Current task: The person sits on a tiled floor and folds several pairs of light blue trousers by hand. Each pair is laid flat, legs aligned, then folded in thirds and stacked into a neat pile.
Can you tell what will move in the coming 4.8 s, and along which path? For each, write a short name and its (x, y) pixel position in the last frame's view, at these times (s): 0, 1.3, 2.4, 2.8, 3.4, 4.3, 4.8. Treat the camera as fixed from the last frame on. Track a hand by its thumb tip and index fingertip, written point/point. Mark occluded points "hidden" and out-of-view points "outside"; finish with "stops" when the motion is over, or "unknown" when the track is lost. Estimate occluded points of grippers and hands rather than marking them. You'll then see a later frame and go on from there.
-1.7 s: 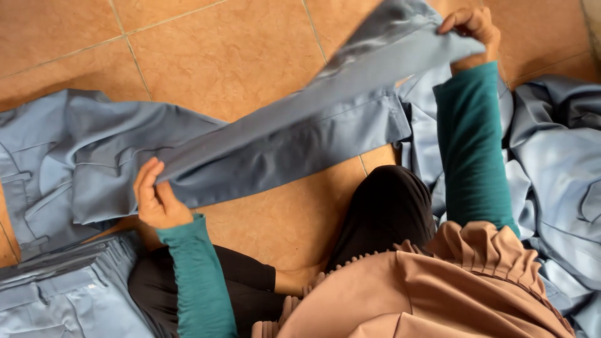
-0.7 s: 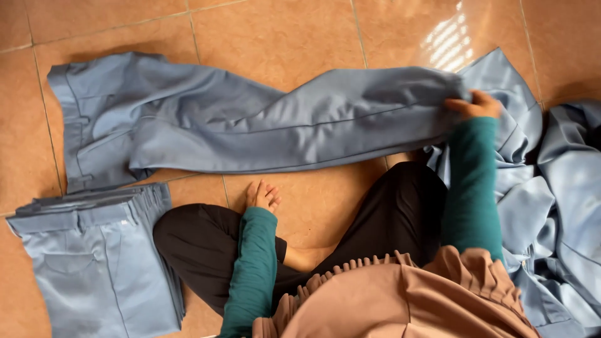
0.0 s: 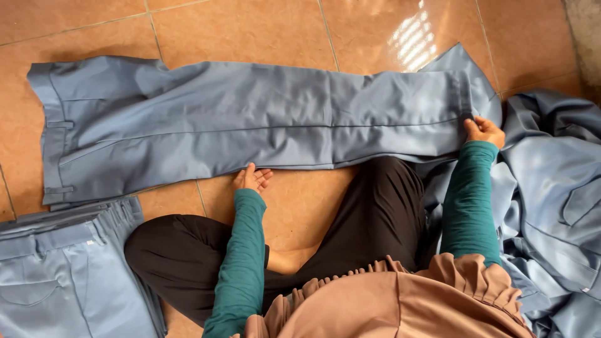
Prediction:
light blue trousers: (258, 117) (275, 125) (216, 125) (211, 124) (218, 125) (243, 120) (240, 122)
left hand: (253, 164)/(257, 170) (301, 171)/(303, 170) (310, 171)/(317, 163) (236, 146)/(228, 153) (322, 103)/(325, 98) (362, 66)/(351, 61) (254, 145)/(241, 130)
right hand: (467, 120)/(473, 116) (460, 139)/(470, 139) (269, 117)/(270, 78) (349, 134)/(361, 122) (331, 144)/(338, 138) (339, 157)/(344, 158) (352, 127)/(355, 126)

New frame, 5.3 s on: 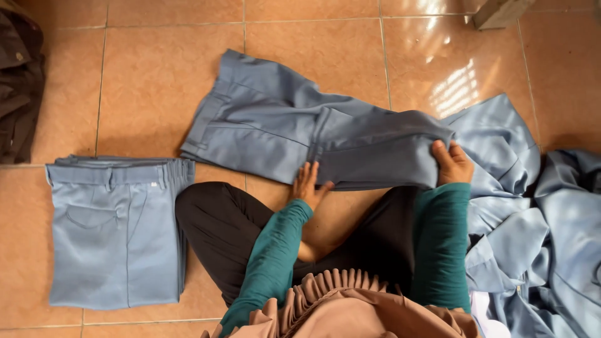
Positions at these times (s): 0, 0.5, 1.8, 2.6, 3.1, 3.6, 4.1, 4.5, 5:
light blue trousers: (315, 131) (295, 135) (280, 143) (309, 159) (322, 149) (323, 152) (276, 164) (304, 128) (321, 135)
left hand: (331, 186)/(316, 161) (339, 190)/(337, 198) (245, 188)/(242, 186) (271, 193)/(275, 199) (257, 169)/(255, 168) (283, 184)/(258, 178) (268, 168)/(266, 161) (342, 117)/(333, 96) (260, 156)/(247, 153)
right hand: (435, 140)/(439, 136) (301, 131)/(302, 114) (360, 155)/(362, 150) (347, 206)/(327, 197) (377, 188)/(360, 173) (338, 224)/(341, 183) (331, 209)/(321, 186) (334, 189)/(341, 183) (350, 186)/(363, 174)

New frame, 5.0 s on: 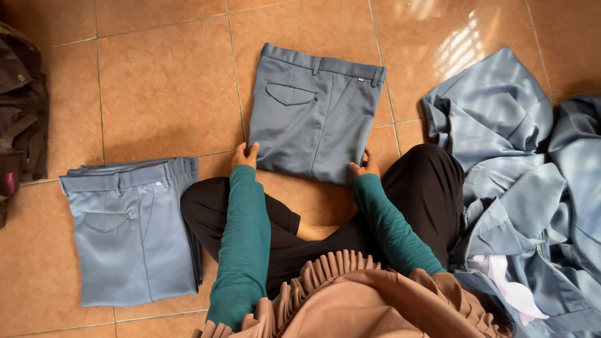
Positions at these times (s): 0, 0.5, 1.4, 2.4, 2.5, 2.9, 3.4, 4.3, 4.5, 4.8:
light blue trousers: (315, 115) (314, 119) (321, 115) (313, 119) (313, 119) (315, 119) (313, 119) (310, 122) (304, 137) (309, 151)
left hand: (257, 143)/(245, 143) (257, 129)/(249, 138) (257, 139)/(253, 140) (245, 146)/(242, 152) (247, 142)/(243, 152) (253, 148)/(245, 151) (344, 186)/(341, 163) (322, 171)/(311, 178) (302, 180)/(295, 183) (289, 190)/(282, 190)
right hand: (350, 162)/(362, 149) (360, 152)/(367, 151) (373, 157)/(381, 145) (352, 196)/(359, 195) (349, 189)/(359, 187) (362, 153)/(365, 159) (371, 128)/(375, 130) (348, 141)/(360, 143) (352, 133)/(366, 129) (380, 118)/(387, 112)

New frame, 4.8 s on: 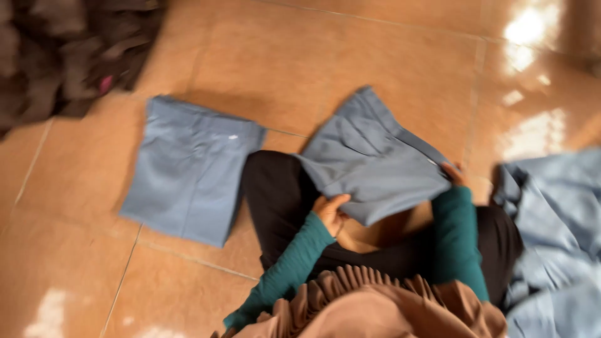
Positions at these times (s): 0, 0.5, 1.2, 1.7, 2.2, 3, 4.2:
light blue trousers: (371, 164) (283, 108) (192, 169) (192, 174) (196, 159) stops
left hand: (352, 191)/(340, 189) (198, 170)/(196, 152) (196, 235)/(179, 233) (191, 240)/(164, 246) (228, 149)/(210, 135) (290, 129)/(278, 109) (591, 326)/outside
right hand: (445, 162)/(453, 159) (347, 44)/(371, 9) (240, 131)/(245, 113) (237, 136)/(240, 116) (235, 142)/(227, 123) (296, 126)/(295, 103) (585, 326)/outside

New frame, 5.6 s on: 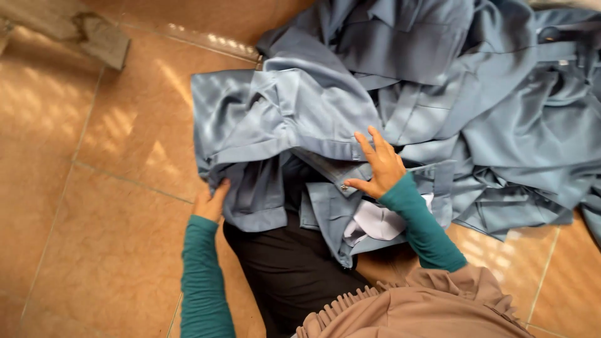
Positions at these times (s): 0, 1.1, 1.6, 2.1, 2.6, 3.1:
light blue trousers: (305, 127) (246, 109) (242, 106) (230, 129) (243, 123) (197, 191)
left hand: (227, 177)/(222, 173) (187, 234)/(183, 229) (198, 219)/(196, 216) (165, 242)/(163, 246) (168, 231)/(159, 242) outside
right hand: (348, 176)/(359, 133) (211, 177)/(195, 158) (213, 162)/(209, 153) (197, 223)/(201, 220) (203, 225)/(204, 224) (210, 230)/(210, 231)

